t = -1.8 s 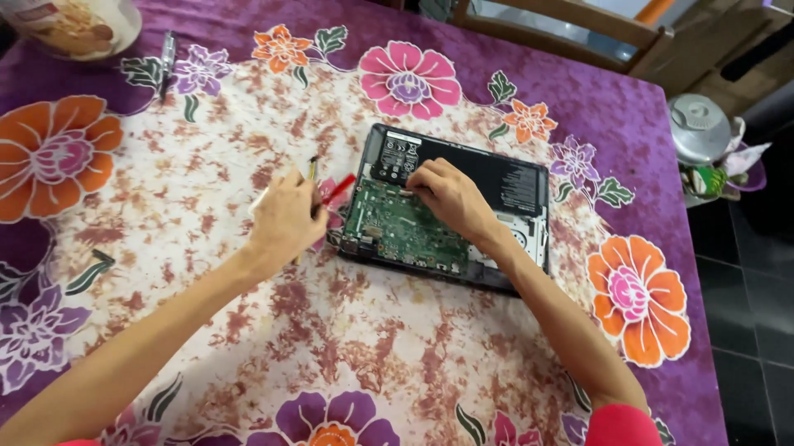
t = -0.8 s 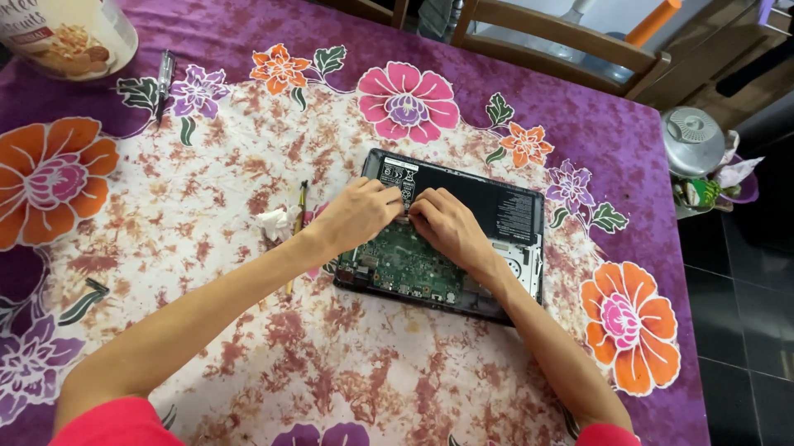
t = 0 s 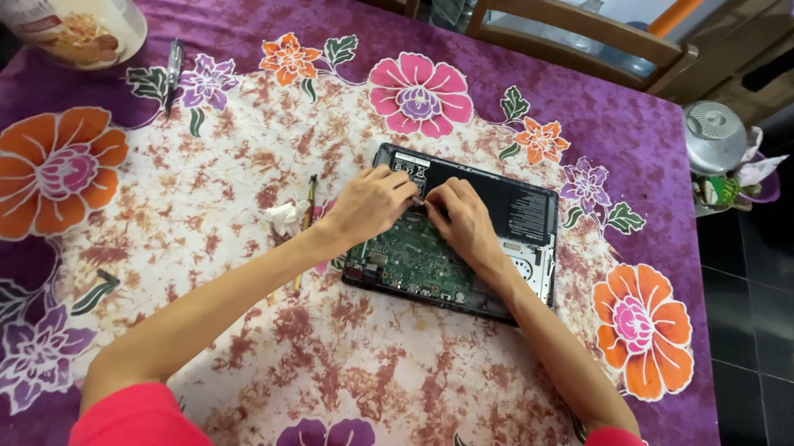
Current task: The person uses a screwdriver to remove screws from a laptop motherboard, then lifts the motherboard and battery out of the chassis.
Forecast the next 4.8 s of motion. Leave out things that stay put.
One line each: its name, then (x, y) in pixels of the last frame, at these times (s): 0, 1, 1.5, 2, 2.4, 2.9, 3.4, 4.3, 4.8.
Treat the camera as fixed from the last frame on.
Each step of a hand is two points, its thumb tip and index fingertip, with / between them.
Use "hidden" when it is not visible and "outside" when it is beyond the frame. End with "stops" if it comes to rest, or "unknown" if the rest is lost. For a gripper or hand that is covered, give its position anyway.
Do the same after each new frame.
green laptop motherboard: (414, 258) (414, 258) (414, 258) (421, 254) (421, 256) (418, 255) (452, 222) (433, 242) (431, 242)
left hand: (411, 201)/(409, 195) (378, 269)/(368, 258) (382, 286)/(367, 279) (384, 281)/(380, 216) (372, 288)/(392, 215) (359, 233)/(382, 202) (378, 208)/(404, 214) (364, 265)/(383, 265) (384, 244)/(404, 259)
right hand: (426, 203)/(430, 201) (384, 270)/(392, 266) (385, 286)/(395, 279) (455, 315)/(467, 238) (453, 314)/(463, 236) (474, 261)/(484, 209) (518, 246)/(511, 245) (473, 288)/(472, 285) (449, 278)/(449, 275)

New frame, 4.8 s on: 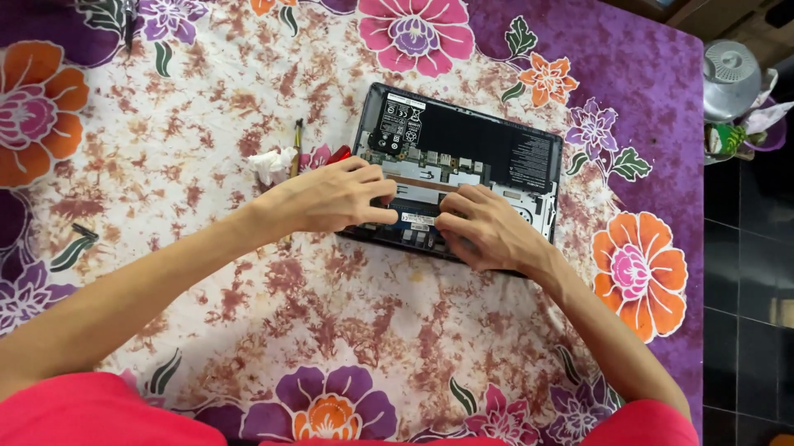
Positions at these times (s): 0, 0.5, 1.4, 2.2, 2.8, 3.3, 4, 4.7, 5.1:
red-handled screwdriver: (337, 156) (337, 156) (337, 156) (337, 156) (390, 155) (450, 153) (413, 180) (412, 181) (396, 179)
blue RAM stick with white label: (413, 219) (414, 219) (412, 234) (288, 159) (283, 117) (314, 146) (317, 154) stops
left hand: (372, 196)/(394, 212) (371, 209)/(386, 210) (396, 240)/(393, 211) (282, 187)/(264, 174) (278, 142)/(261, 112) (314, 167)/(306, 147) (380, 189)/(389, 185) (369, 188)/(390, 190) (386, 183)/(395, 182)
right hand: (441, 231)/(442, 228) (444, 239)/(455, 235) (436, 239)/(436, 246) (423, 243)/(413, 232) (312, 169)/(312, 173) (437, 161)/(432, 153) (413, 176)/(420, 174) (417, 172)/(422, 172) (397, 178)/(405, 174)

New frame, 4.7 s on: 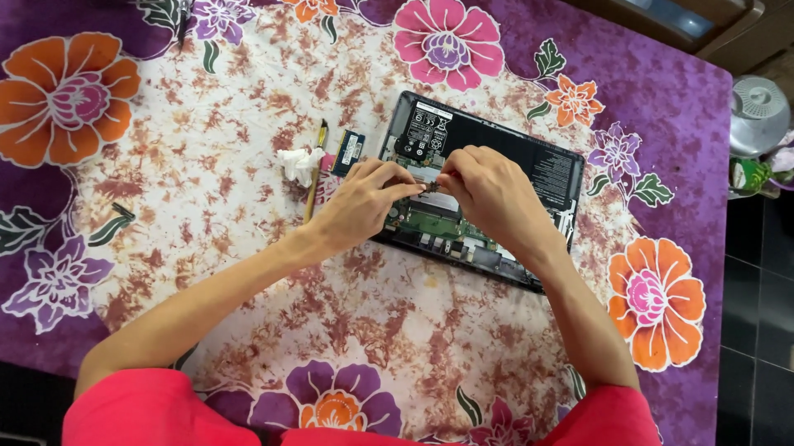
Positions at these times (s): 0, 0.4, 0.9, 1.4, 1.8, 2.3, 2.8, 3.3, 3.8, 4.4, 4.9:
left hand: (395, 190)/(415, 193) (413, 186)/(422, 186) (437, 193)/(432, 187) (442, 193)/(437, 186) (450, 187)/(431, 179) (445, 183)/(449, 178) (446, 189)/(445, 172) (443, 186)/(442, 176) (440, 186)/(445, 178) (441, 183)/(445, 180) (436, 172)/(447, 177)
right hand: (444, 177)/(449, 178) (425, 181)/(433, 179) (429, 185)/(438, 190) (437, 181)/(442, 188) (435, 182)/(440, 185) (457, 169)/(455, 186) (438, 179)/(449, 178) (435, 175)/(447, 175) (442, 176)/(452, 177) (437, 177)/(445, 173) (440, 171)/(450, 175)

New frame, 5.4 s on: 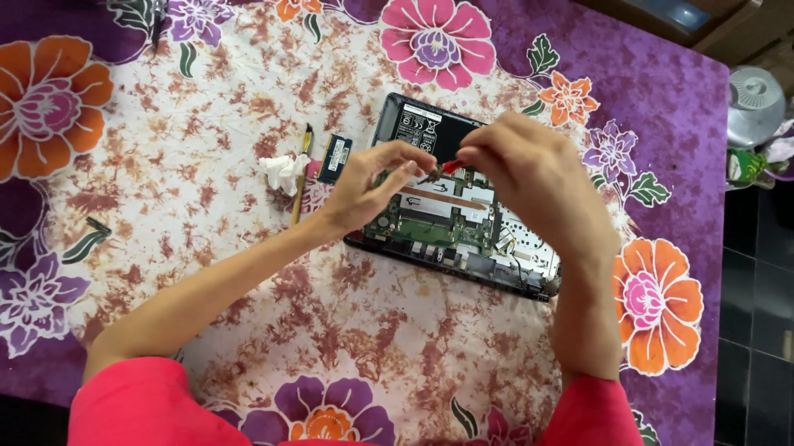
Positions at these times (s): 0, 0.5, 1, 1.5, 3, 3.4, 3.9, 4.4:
red-handled screwdriver: (452, 166) (470, 151) (455, 157) (418, 160) (413, 161) (412, 162) (404, 152) (392, 145)
left hand: (419, 168)/(433, 163) (425, 182)/(429, 168) (422, 178)/(427, 163) (419, 171)/(432, 153) (402, 156)/(420, 155) (396, 164)/(416, 158) (401, 167)/(419, 159) (400, 165)/(396, 153)
right hand: (462, 154)/(467, 154) (486, 132)/(490, 137) (463, 136)/(469, 143) (425, 148)/(429, 143) (424, 144)/(428, 149) (423, 145)/(426, 150) (406, 148)/(419, 153) (389, 152)/(394, 147)

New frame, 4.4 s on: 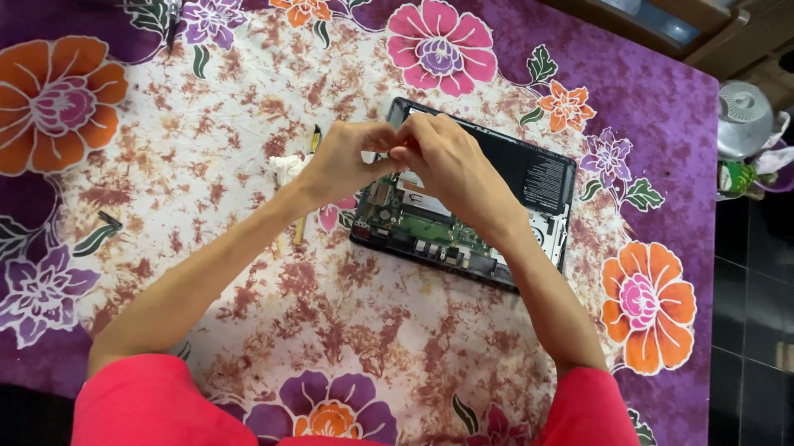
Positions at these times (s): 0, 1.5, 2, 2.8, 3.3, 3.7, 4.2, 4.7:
left hand: (408, 165)/(405, 154) (419, 159)/(396, 159) (417, 166)/(411, 163) (407, 172)/(403, 172) (420, 167)/(402, 167) (412, 165)/(390, 167) (414, 171)/(405, 174) (422, 164)/(407, 156)
right hand: (399, 152)/(404, 148) (412, 150)/(410, 158) (397, 163)/(408, 156) (402, 162)/(401, 176) (394, 162)/(404, 165) (401, 166)/(401, 168) (419, 156)/(405, 164) (413, 154)/(406, 161)

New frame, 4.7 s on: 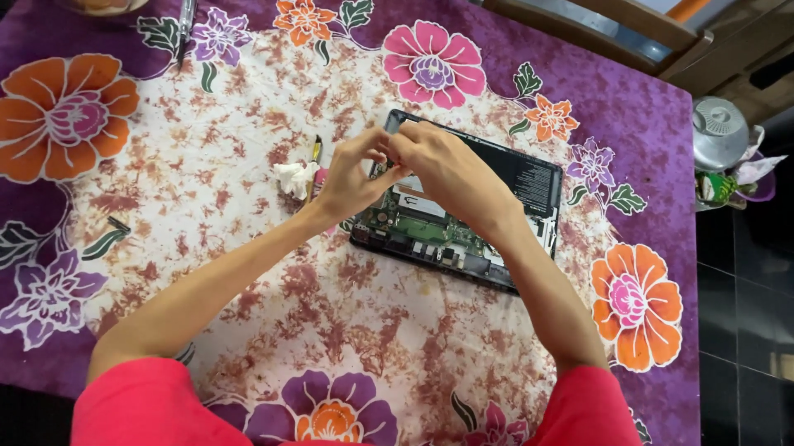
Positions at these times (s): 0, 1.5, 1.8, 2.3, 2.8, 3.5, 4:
red-handled screwdriver: hidden (404, 160) (402, 157) (399, 156) (402, 155) (408, 157) (417, 148)
right hand: (408, 156)/(401, 163) (411, 156)/(419, 161) (402, 159)/(411, 154) (400, 160)/(412, 151) (407, 157)/(410, 153) (418, 158)/(411, 153) (419, 154)/(424, 149)

